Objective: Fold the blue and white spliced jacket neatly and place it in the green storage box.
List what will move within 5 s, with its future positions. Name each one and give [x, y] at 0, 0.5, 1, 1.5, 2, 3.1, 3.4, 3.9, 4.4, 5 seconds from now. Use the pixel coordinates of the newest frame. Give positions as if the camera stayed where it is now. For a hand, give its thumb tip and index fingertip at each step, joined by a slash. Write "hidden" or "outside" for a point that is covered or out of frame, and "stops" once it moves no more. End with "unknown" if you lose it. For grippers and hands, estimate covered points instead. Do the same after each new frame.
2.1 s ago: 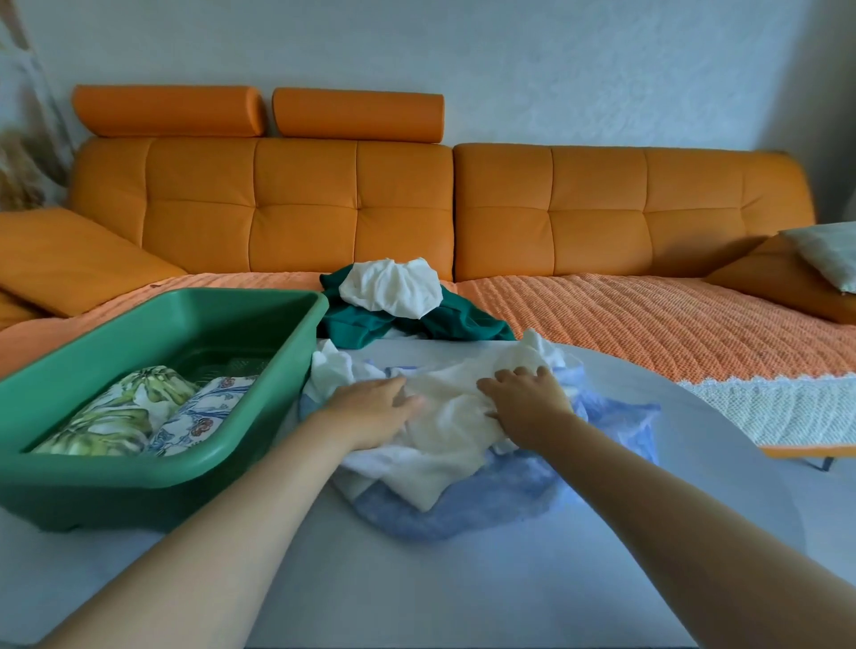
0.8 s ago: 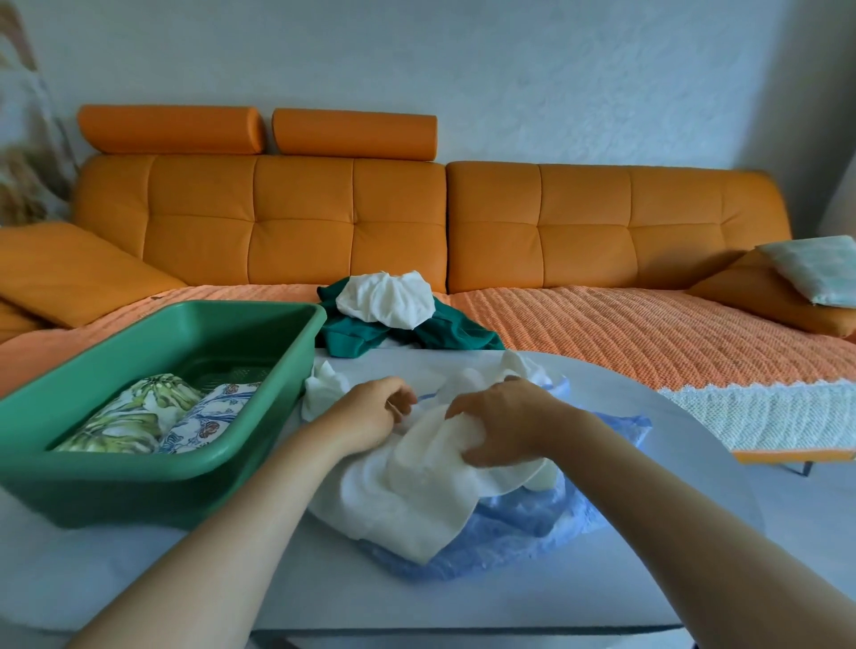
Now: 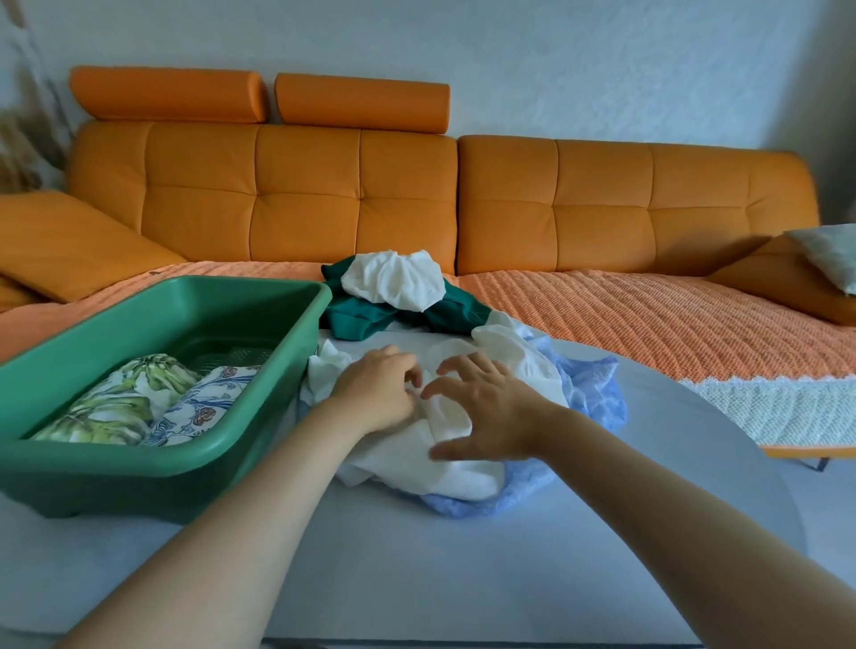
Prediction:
blue and white hooded jacket: [455, 422] [455, 415] [456, 413] [456, 413] [450, 375] [475, 413] [452, 403] [437, 396] [427, 389] [446, 413]
left hand: [418, 389]/[424, 384] [376, 333]/[380, 346] [413, 401]/[432, 356] [431, 398]/[449, 370] [363, 371]/[370, 363] [399, 360]/[399, 364] [501, 428]/[505, 384] [431, 386]/[426, 369] [401, 422]/[442, 399] [438, 343]/[414, 372]
right hand: [434, 447]/[424, 388] [515, 408]/[485, 335] [485, 335]/[488, 314] [454, 422]/[452, 400] [525, 459]/[478, 390] [537, 371]/[537, 357] [532, 332]/[517, 334] [477, 433]/[462, 366] [497, 412]/[470, 388] [519, 354]/[517, 347]

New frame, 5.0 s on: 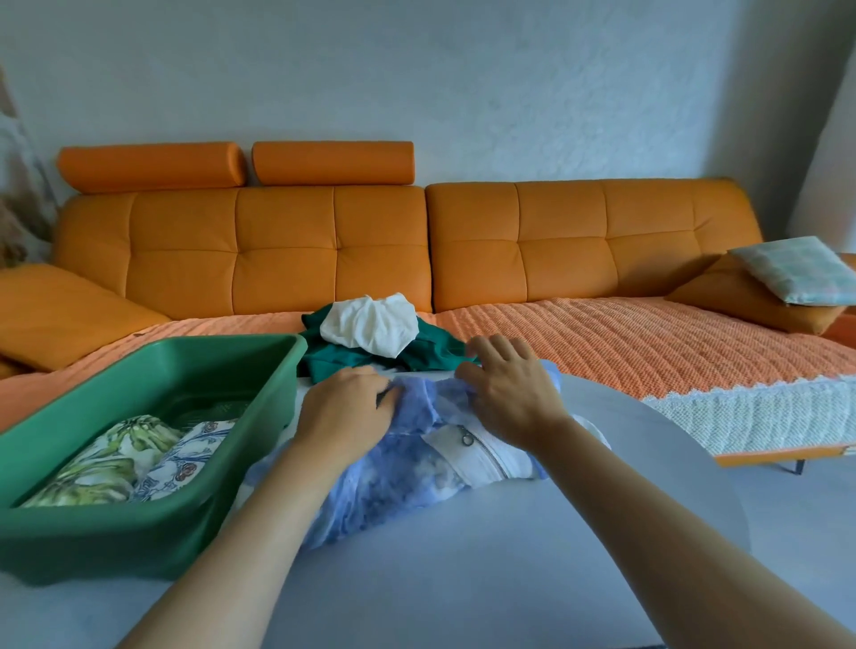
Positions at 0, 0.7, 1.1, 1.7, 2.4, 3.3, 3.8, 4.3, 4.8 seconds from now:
blue and white hooded jacket: [412, 448] [403, 424] [403, 416] [396, 414] [417, 404] [418, 456] [412, 435] [429, 516] [439, 523]
left hand: [399, 384]/[379, 412] [365, 391]/[366, 341] [384, 480]/[392, 436] [327, 389]/[355, 367] [374, 467]/[393, 427] [378, 442]/[399, 437] [374, 503]/[399, 494] [395, 526]/[395, 558] [397, 444]/[390, 424]
right hand: [476, 388]/[473, 381] [441, 390]/[427, 366] [429, 463]/[418, 414] [458, 390]/[461, 391] [442, 448]/[430, 412] [486, 410]/[469, 401] [485, 481]/[442, 446] [492, 493]/[497, 509] [457, 468]/[441, 434]

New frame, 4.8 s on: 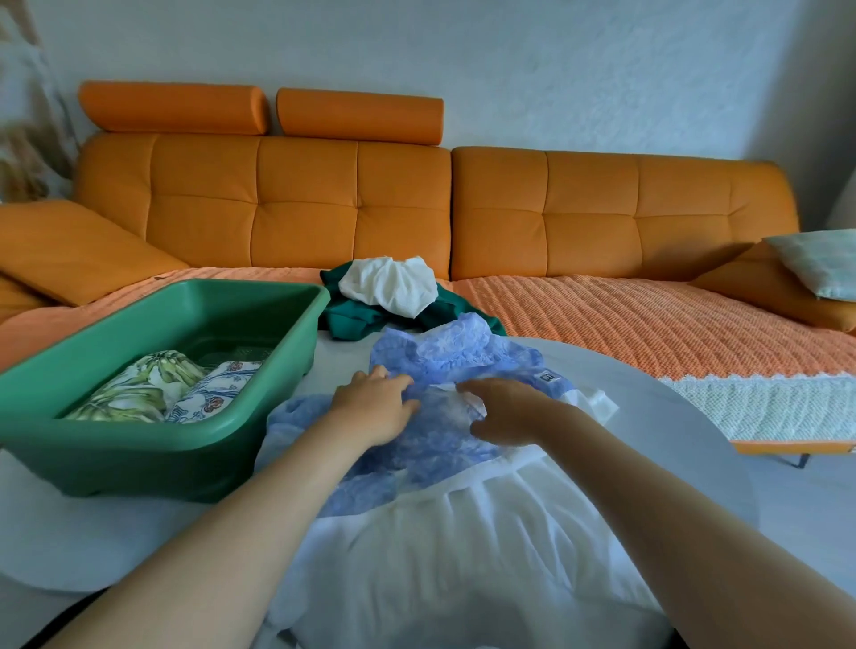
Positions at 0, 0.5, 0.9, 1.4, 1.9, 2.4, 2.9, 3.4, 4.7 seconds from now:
blue and white hooded jacket: [452, 475] [445, 491] [446, 469] [460, 450] [466, 463] [482, 459] [484, 460] [483, 445] [446, 443]
left hand: [417, 397]/[410, 379] [408, 379]/[410, 378] [398, 304]/[405, 312] [437, 327]/[451, 312] [465, 390]/[452, 393] [502, 375]/[485, 379] [513, 369]/[511, 368] [482, 341]/[467, 311] [431, 334]/[435, 300]
right hand: [474, 425]/[459, 392] [486, 385]/[494, 382] [482, 344]/[463, 341] [486, 371]/[501, 360] [518, 366]/[496, 373] [523, 378]/[506, 382] [554, 389]/[546, 385] [531, 317]/[550, 280] [487, 326]/[522, 324]

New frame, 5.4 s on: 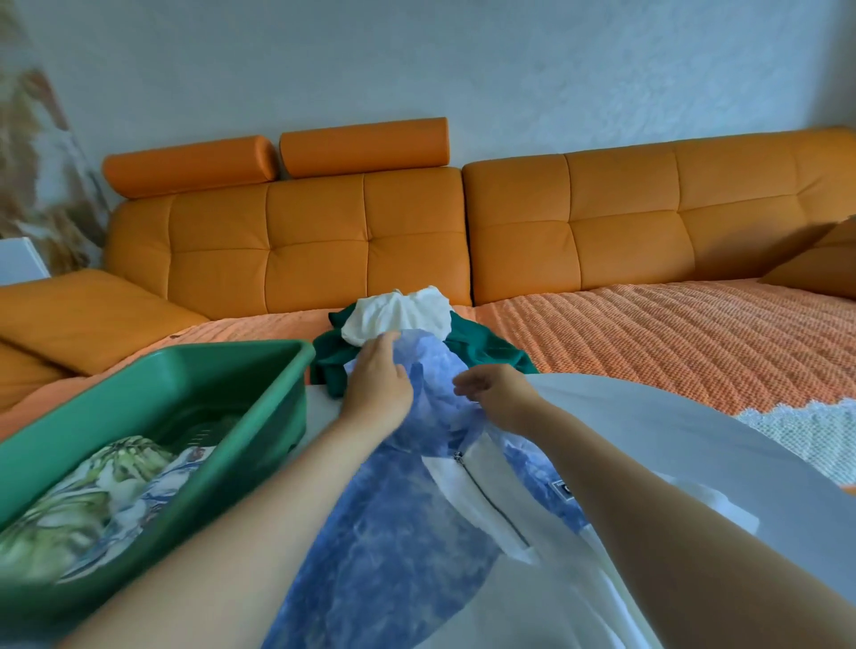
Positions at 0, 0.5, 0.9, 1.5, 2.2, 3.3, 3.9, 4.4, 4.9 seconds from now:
blue and white hooded jacket: [448, 529] [466, 557] [485, 552] [492, 549] [548, 530] [489, 508] [473, 503] [464, 494] [460, 517]
left hand: [394, 365]/[397, 330] [479, 525]/[459, 444] [420, 448]/[457, 432] [513, 501]/[460, 453] [479, 446]/[493, 445] [455, 464]/[450, 448] [384, 446]/[390, 427] [407, 467]/[395, 423] [366, 542]/[358, 530]
right hand: [492, 396]/[459, 386] [556, 449]/[540, 454] [562, 430]/[596, 457] [547, 435]/[527, 410] [595, 463]/[599, 447] [448, 457]/[462, 412] [450, 457]/[466, 414] [455, 429]/[466, 376] [381, 536]/[378, 516]

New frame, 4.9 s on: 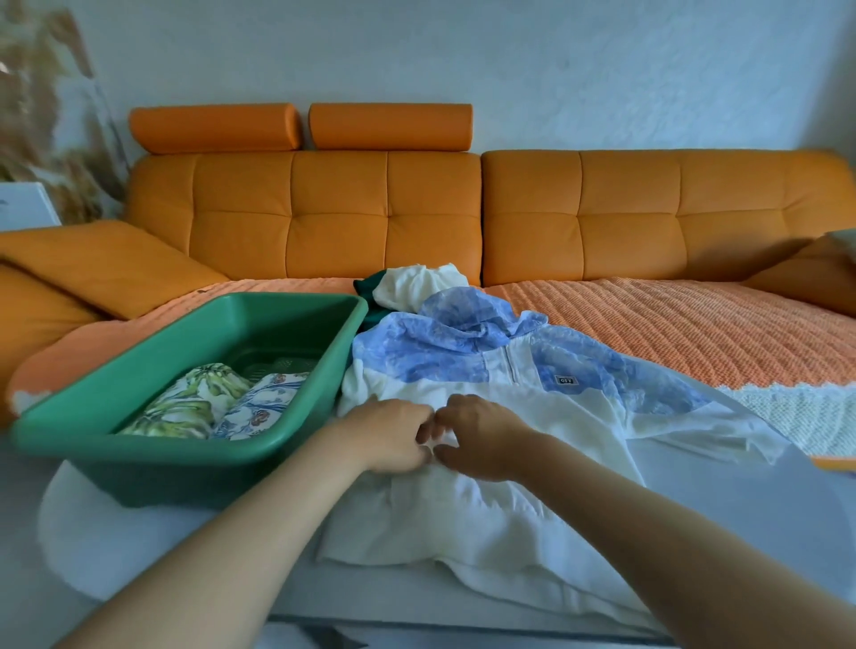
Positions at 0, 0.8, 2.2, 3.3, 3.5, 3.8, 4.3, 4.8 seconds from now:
blue and white hooded jacket: [502, 435] [488, 451] [491, 466] [520, 470] [528, 479] [530, 491] [493, 487] [497, 480]
left hand: [429, 448]/[421, 440] [362, 547]/[374, 535] [328, 575]/[317, 603] [470, 632]/[499, 580] [430, 584]/[471, 593] [377, 513]/[431, 527] [396, 506]/[404, 478] [441, 498]/[439, 441]
right hand: [437, 447]/[431, 435] [449, 596]/[398, 475] [531, 589]/[441, 520] [686, 607]/[568, 569] [639, 648]/[629, 645] [539, 628]/[499, 537] [477, 530]/[479, 485] [499, 514]/[507, 434]

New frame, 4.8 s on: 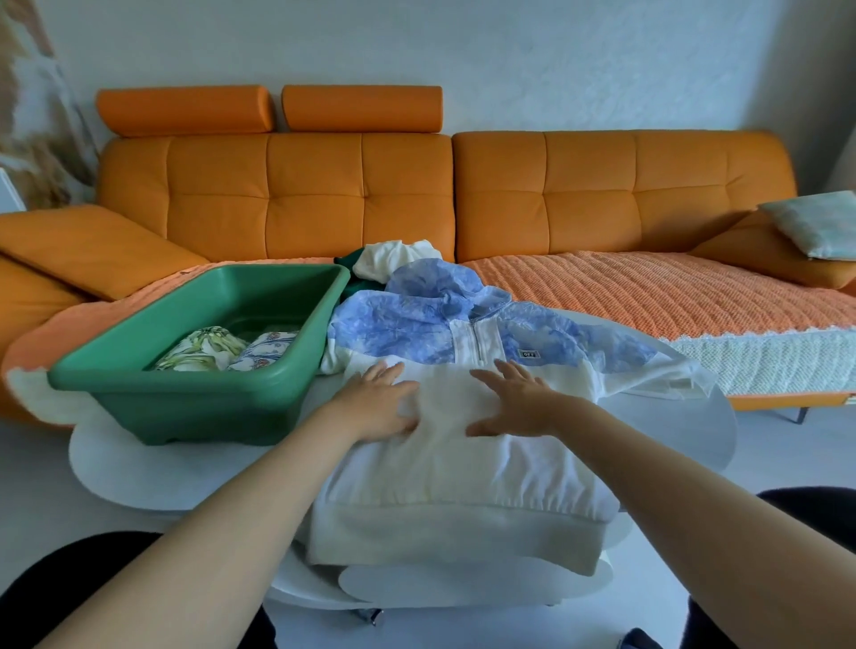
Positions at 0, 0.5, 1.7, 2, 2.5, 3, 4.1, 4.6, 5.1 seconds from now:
blue and white hooded jacket: [465, 408] [493, 441] [474, 433] [473, 429] [473, 426] [477, 399] [482, 425] [490, 434] [484, 437]
left hand: [419, 423]/[416, 381] [454, 414]/[442, 424] [397, 309]/[396, 309] [449, 332]/[431, 316] [442, 305]/[437, 293] [437, 279]/[437, 271] [444, 344]/[453, 314] [454, 416]/[470, 399] [443, 420]/[457, 352]
right hand: [467, 431]/[474, 373] [497, 394]/[516, 409] [481, 318]/[485, 320] [470, 303]/[475, 314] [482, 301]/[478, 303] [477, 278]/[486, 284] [484, 334]/[483, 336] [523, 391]/[506, 395] [482, 415]/[466, 352]

